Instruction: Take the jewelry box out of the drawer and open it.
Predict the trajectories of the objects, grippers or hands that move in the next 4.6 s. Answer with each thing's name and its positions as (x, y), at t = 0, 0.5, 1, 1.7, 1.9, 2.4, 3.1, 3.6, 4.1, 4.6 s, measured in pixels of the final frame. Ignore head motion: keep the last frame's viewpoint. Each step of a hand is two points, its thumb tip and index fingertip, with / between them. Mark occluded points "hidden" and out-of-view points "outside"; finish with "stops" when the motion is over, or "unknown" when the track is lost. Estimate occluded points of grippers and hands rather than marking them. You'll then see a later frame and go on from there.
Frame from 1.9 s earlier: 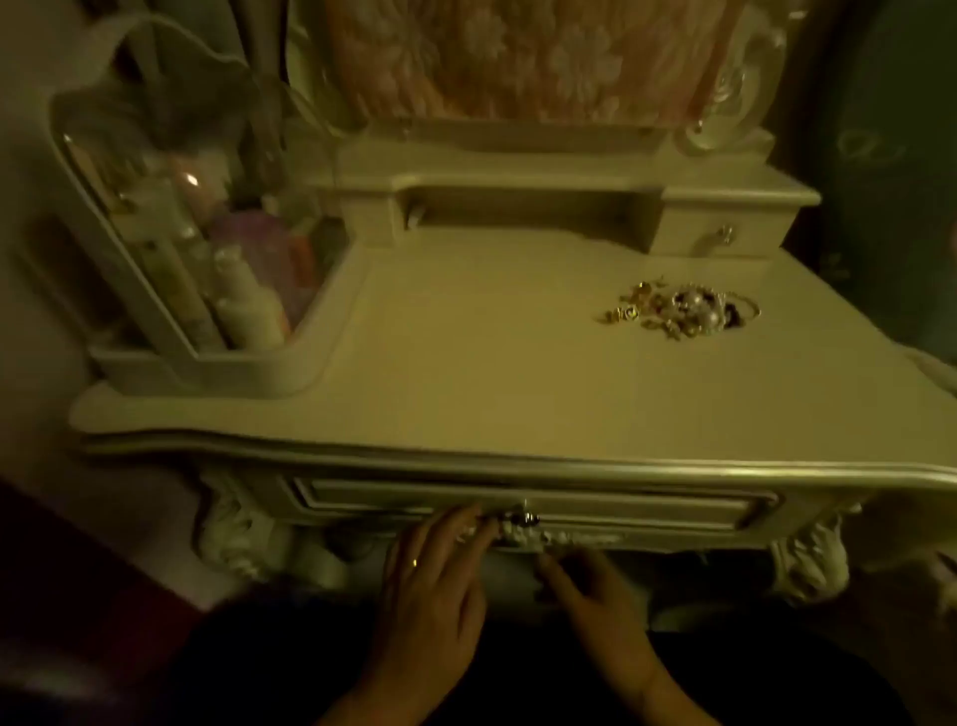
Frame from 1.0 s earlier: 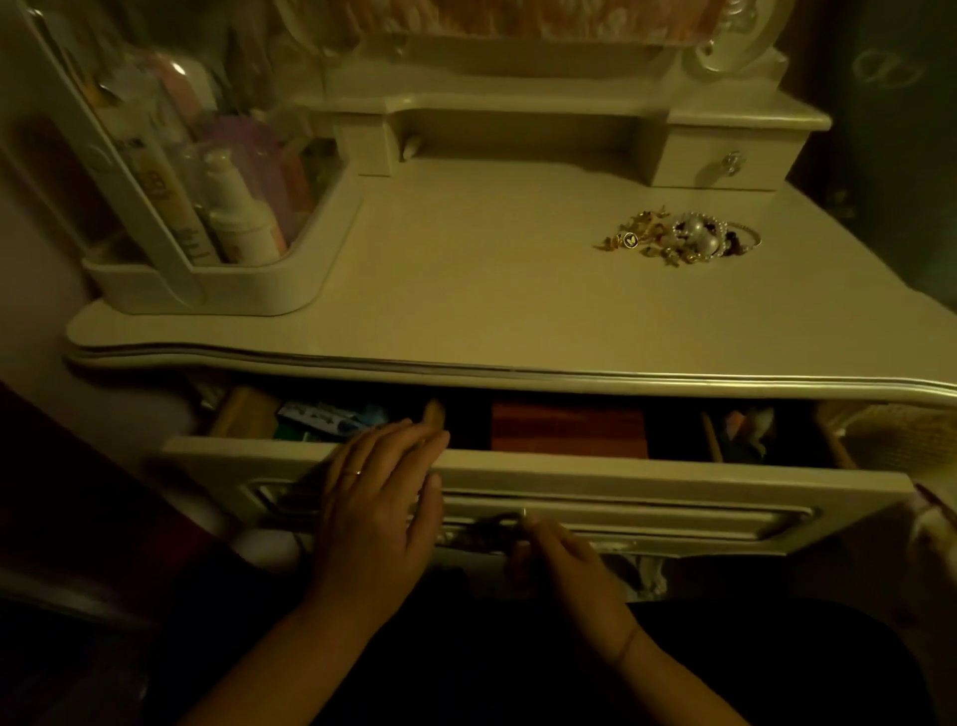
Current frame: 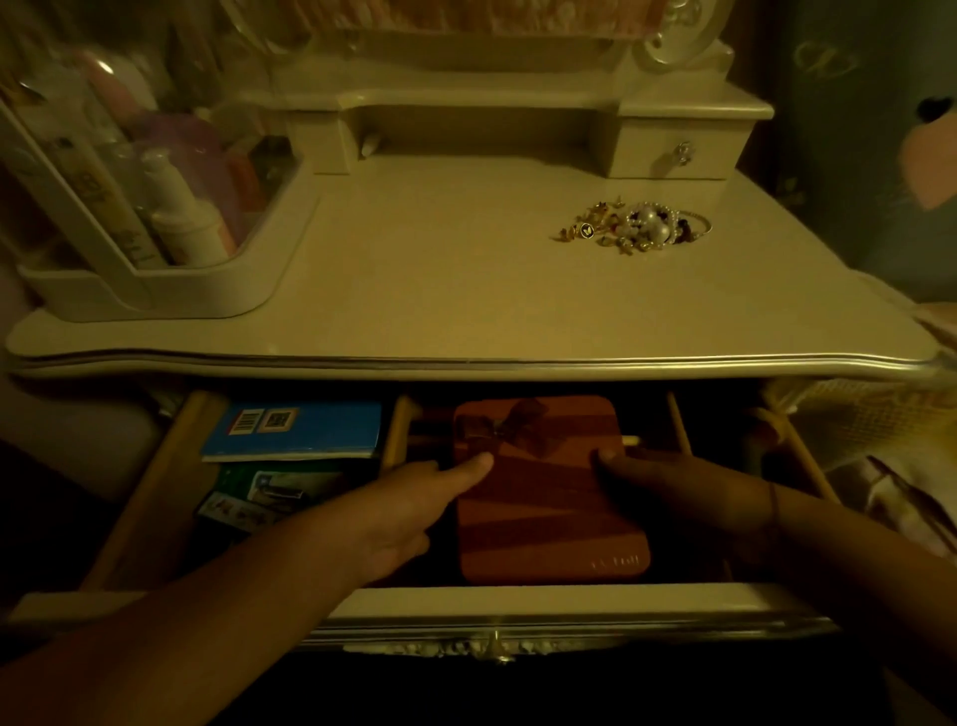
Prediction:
wide cream vanity drawer: (493, 611) (493, 611) (493, 611) (493, 611) (493, 611) (499, 568) (491, 437) (487, 421) (499, 419) (499, 419)
red zippered jewelry box: (547, 488) (540, 390) (533, 278) (517, 269) (517, 273) (517, 273) (517, 273) (517, 273) (512, 270) (520, 269)

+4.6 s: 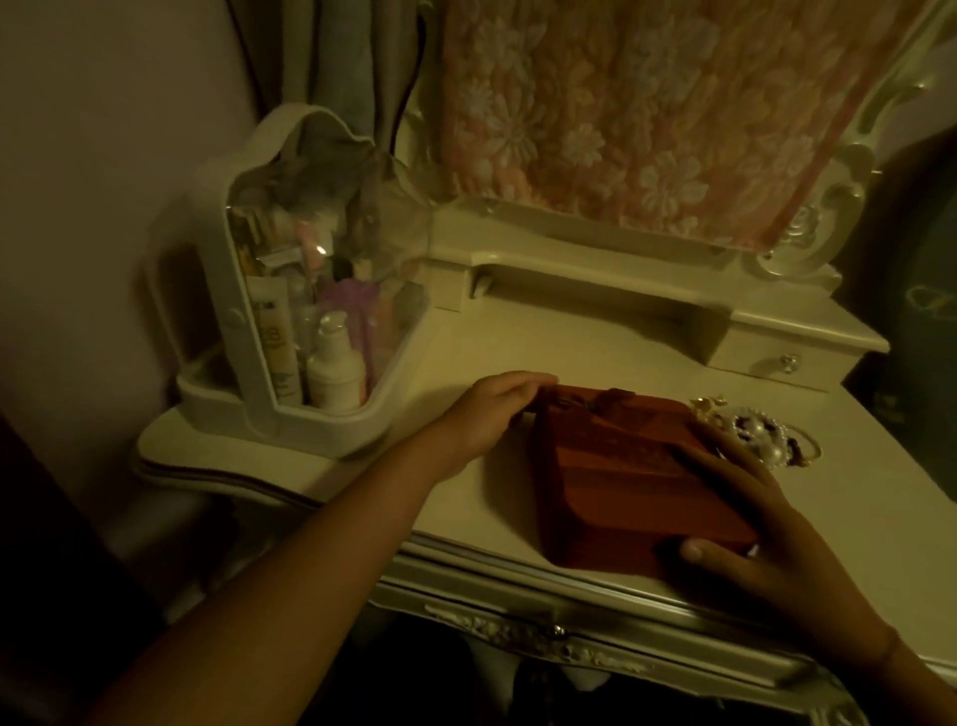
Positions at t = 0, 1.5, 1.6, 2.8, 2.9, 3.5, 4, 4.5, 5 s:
red zippered jewelry box: (636, 479) (629, 477) (631, 478) (621, 469) (626, 468) (627, 472) (621, 471) (608, 464) (605, 461)
left hand: (529, 385)/(557, 381) (509, 417)/(524, 411) (510, 429)/(525, 425) (674, 569)/(661, 543) (661, 544)/(637, 539) (661, 431)/(626, 391) (655, 443)/(626, 392) (685, 468)/(628, 396) (648, 449)/(623, 390)
right hand: (696, 554)/(683, 439) (685, 550)/(672, 446) (682, 549)/(672, 447) (660, 519)/(699, 428) (667, 542)/(729, 477) (647, 549)/(645, 557) (733, 553)/(723, 556) (707, 484)/(712, 486) (691, 503)/(703, 515)

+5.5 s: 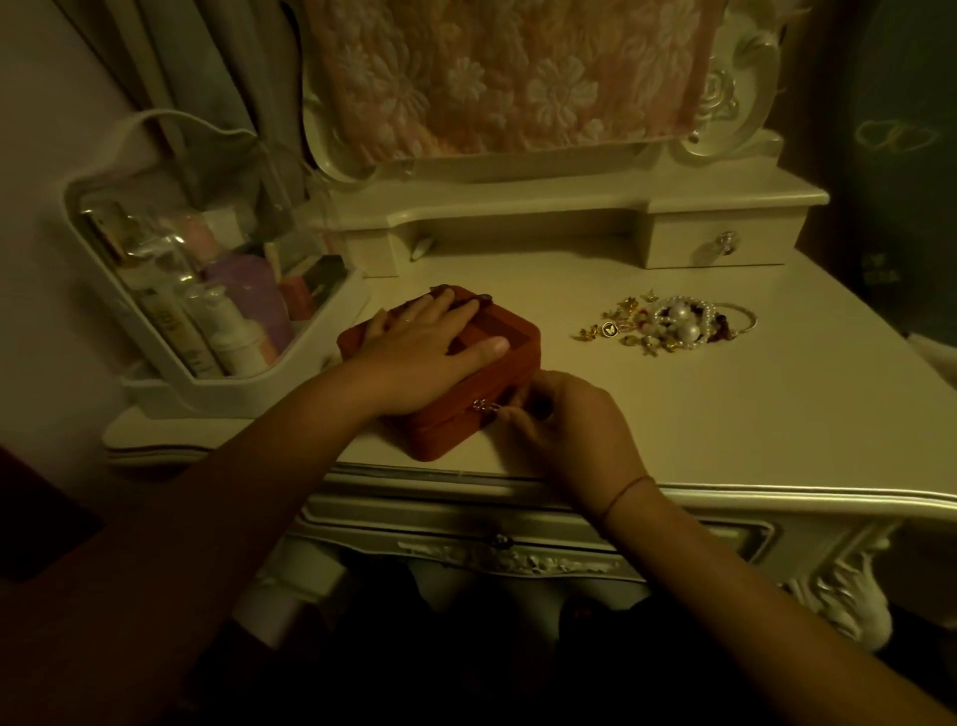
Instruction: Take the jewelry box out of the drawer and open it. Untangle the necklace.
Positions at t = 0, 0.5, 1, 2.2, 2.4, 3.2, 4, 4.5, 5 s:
red zippered jewelry box: (446, 373) (446, 374) (452, 369) (491, 348) (490, 338) (497, 322) (496, 312) (496, 316) (507, 327)
left hand: (498, 340)/(478, 294) (501, 341)/(481, 295) (428, 292)/(411, 277) (438, 353)/(429, 289) (432, 274)/(428, 258) (438, 260)/(456, 262) (433, 266)/(450, 264) (433, 275)/(451, 271) (433, 276)/(453, 280)
right hand: (499, 407)/(512, 415) (561, 353)/(571, 359) (527, 378)/(546, 358) (546, 321)/(565, 262) (544, 305)/(565, 266) (543, 353)/(544, 303) (540, 351)/(545, 294) (538, 355)/(545, 300) (487, 320)/(486, 313)

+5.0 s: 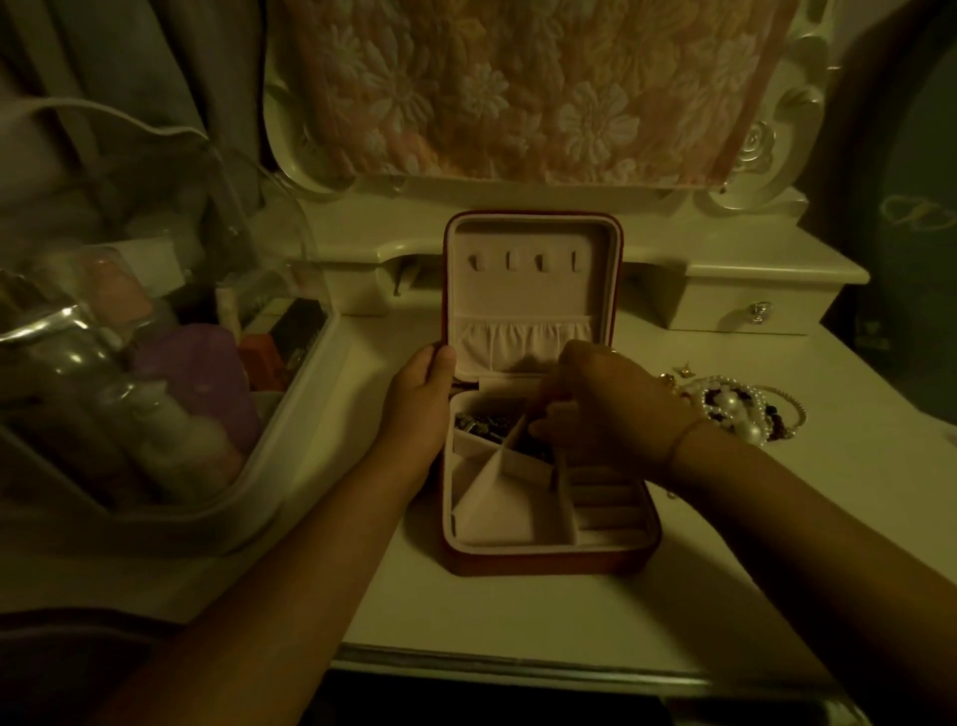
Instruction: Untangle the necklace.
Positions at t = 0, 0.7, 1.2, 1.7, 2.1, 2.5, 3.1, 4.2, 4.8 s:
red zippered jewelry box: (535, 410) (533, 406) (537, 407) (486, 392) (487, 394) (466, 383) (391, 367) (396, 379) (396, 379)
gold chain necklace with pendants: hidden hidden (557, 411) (698, 500) (690, 517) (690, 517) (690, 517) (667, 503) (670, 507)
dark silver chain necklace: hidden hidden (557, 414) (691, 500) (695, 505) (698, 510) (698, 510) (649, 502) (616, 515)
left hand: (447, 343)/(467, 345) (446, 342)/(471, 346) (447, 344)/(467, 345) (412, 329)/(429, 331) (419, 373)/(405, 345) (509, 519)/(493, 474) (422, 485)/(422, 451) (635, 484)/(636, 474) (628, 430)/(641, 432)
right hand: (525, 415)/(520, 400) (512, 439)/(529, 405) (545, 408)/(552, 412) (675, 486)/(672, 487) (649, 490)/(644, 426) (516, 519)/(527, 411) (434, 477)/(453, 384) (653, 465)/(648, 464) (698, 385)/(702, 408)

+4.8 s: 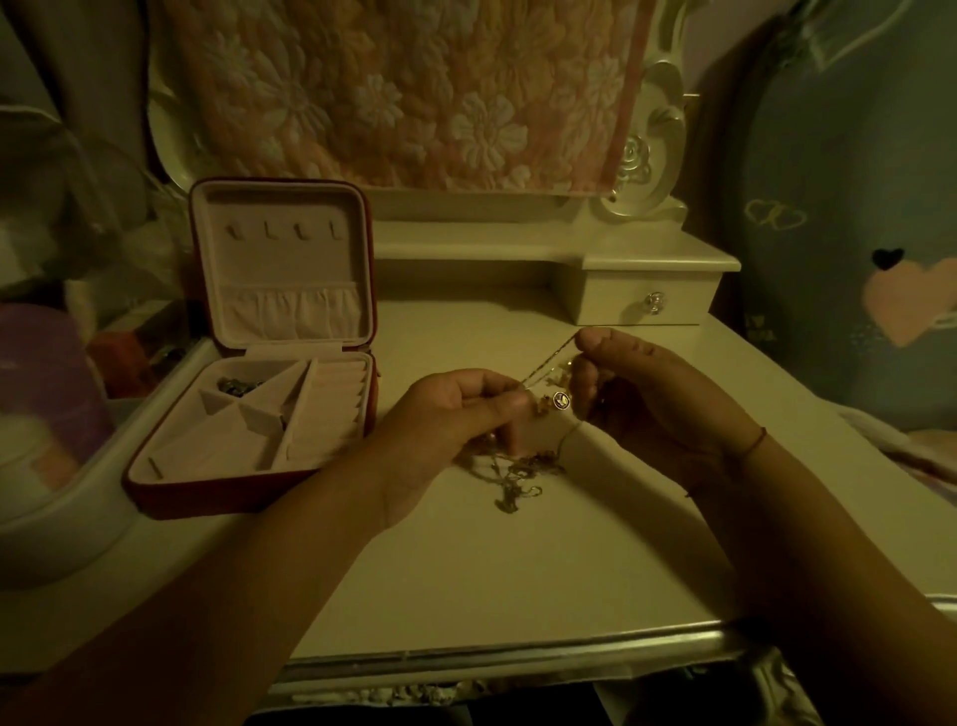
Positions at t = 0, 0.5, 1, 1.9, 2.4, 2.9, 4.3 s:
gold chain necklace with pendants: (538, 442) (538, 455) (518, 409) (526, 396) (514, 427) (495, 444) (535, 447)
dark silver chain necklace: (514, 486) (491, 480) (482, 480) stops
left hand: (522, 399)/(536, 401) (475, 342)/(480, 378) (455, 330)/(450, 377) (485, 394)/(452, 371) (477, 376)/(456, 372) (486, 381)/(467, 375) (506, 382)/(489, 368)
right hand: (580, 343)/(586, 365) (685, 310)/(678, 327) (766, 288)/(751, 331) (727, 309)/(715, 294) (666, 323)/(669, 363) (559, 396)/(591, 435) (575, 332)/(572, 353)

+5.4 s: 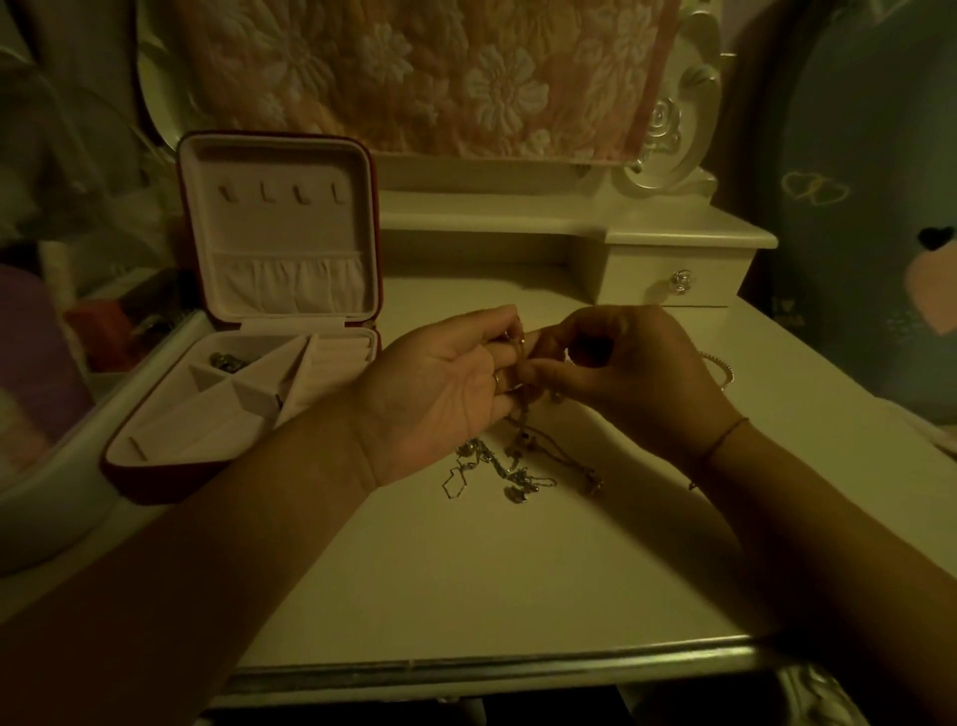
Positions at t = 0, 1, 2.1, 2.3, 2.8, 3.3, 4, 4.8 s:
gold chain necklace with pendants: (541, 434) (547, 428) (561, 434) (570, 433) (580, 435) (584, 433) (578, 398) (598, 392)
left hand: (525, 316)/(528, 337) (500, 316)/(517, 324) (562, 366)/(571, 339) (561, 367)/(573, 355) (574, 374)/(586, 350) (574, 370)/(581, 346) (539, 338)/(542, 351) (556, 378)/(552, 370)
right hand: (519, 370)/(533, 366) (573, 314)/(580, 334) (579, 301)/(592, 327) (588, 295)/(589, 312) (588, 297)/(588, 324) (585, 298)/(576, 323) (671, 241)/(648, 252) (671, 242)/(645, 240)

